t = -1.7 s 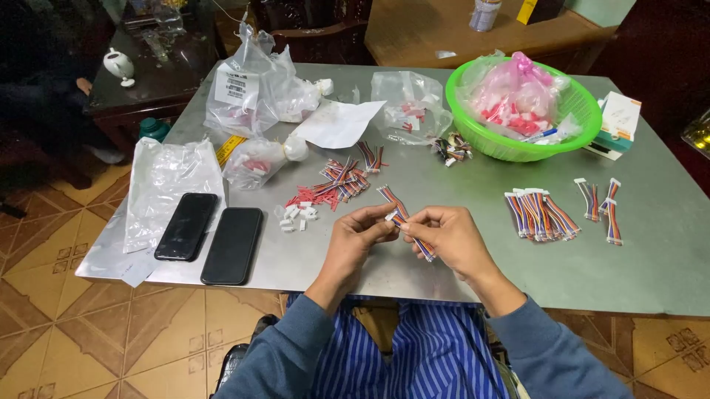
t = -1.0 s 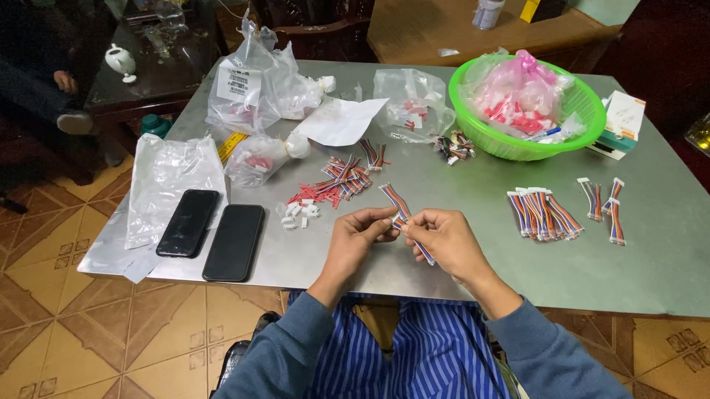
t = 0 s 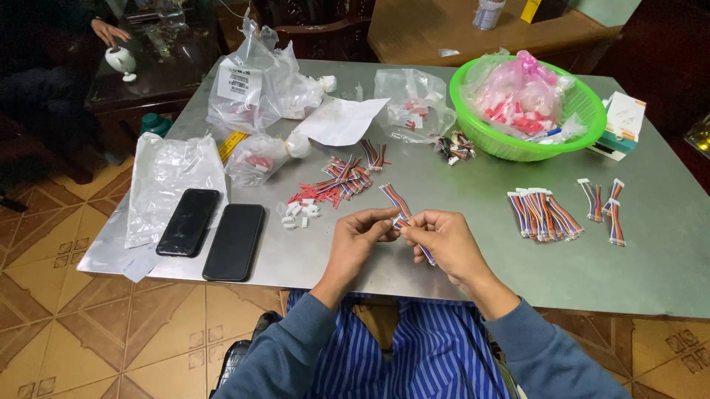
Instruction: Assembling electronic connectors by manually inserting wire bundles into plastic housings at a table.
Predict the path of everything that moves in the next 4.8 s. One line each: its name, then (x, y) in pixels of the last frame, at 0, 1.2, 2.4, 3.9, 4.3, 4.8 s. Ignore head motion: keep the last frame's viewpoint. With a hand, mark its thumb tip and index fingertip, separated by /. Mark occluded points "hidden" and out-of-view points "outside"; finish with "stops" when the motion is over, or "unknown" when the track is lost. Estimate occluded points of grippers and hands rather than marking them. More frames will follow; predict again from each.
multicolored wire bundle with white connector: (422, 247) (418, 247) (406, 256) (402, 250) (402, 251) (412, 235)
left hand: (390, 222)/(396, 208) (386, 220)/(393, 207) (397, 222)/(396, 209) (400, 222)/(393, 207) (396, 221)/(391, 206) (370, 218)/(382, 200)

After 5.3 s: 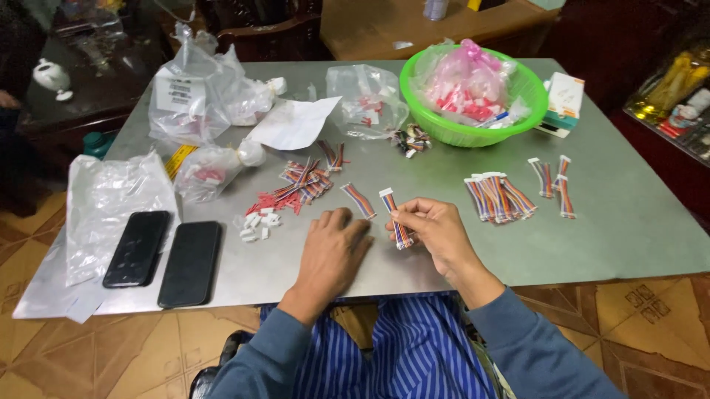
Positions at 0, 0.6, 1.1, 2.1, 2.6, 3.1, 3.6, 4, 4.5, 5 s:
multicolored wire bundle with white connector: (396, 221) (511, 187) (508, 196) hidden hidden hidden hidden hidden hidden hidden
multicolored wire bundle: (358, 199) (358, 199) (350, 207) (345, 212) (366, 221) (357, 219) (362, 219) (365, 222) (366, 225) (355, 203)
left hand: (371, 240)/(368, 229) (361, 237)/(359, 224) (354, 231)/(357, 197) (346, 238)/(335, 213) (366, 242)/(346, 215) (357, 242)/(344, 213) (358, 242)/(342, 211) (356, 240)/(343, 213) (359, 243)/(346, 215) (357, 229)/(341, 196)
right hand: (390, 214)/(393, 215) (508, 176)/(514, 175) (507, 188)/(512, 186) (351, 235)/(348, 231) (351, 246)/(361, 243) (364, 215)/(360, 227) (354, 235)/(359, 236) (355, 234)/(363, 237) (356, 235)/(361, 238) (353, 220)/(357, 219)

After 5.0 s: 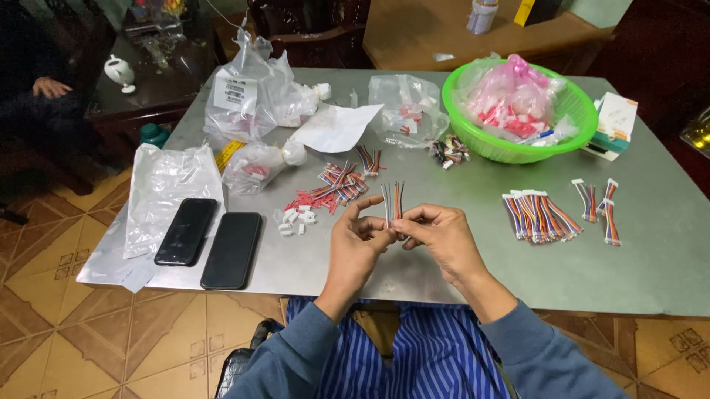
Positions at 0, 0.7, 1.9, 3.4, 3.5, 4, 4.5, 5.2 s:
multicolored wire bundle: (395, 207) (393, 206) (394, 225) (385, 223) (386, 222) (400, 229) (407, 233) (409, 216)
left hand: (396, 232)/(382, 199) (394, 233)/(380, 199) (394, 248)/(379, 204) (385, 237)/(368, 202) (385, 237)/(368, 202) (392, 243)/(379, 204) (378, 238)/(377, 213) (310, 223)/(307, 220)

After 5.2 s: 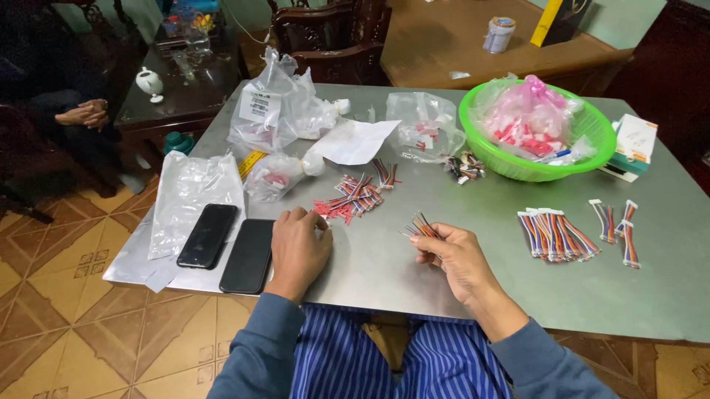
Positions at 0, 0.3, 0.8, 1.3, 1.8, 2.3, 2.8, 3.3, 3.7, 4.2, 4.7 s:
small white connector housing: hidden (343, 224) (390, 230) (394, 228) (400, 231) stops
left hand: (325, 233)/(322, 231) (356, 230)/(360, 222) (397, 233)/(396, 226) (395, 230)/(395, 219) (396, 230)/(400, 219) (397, 237)/(401, 221) stops

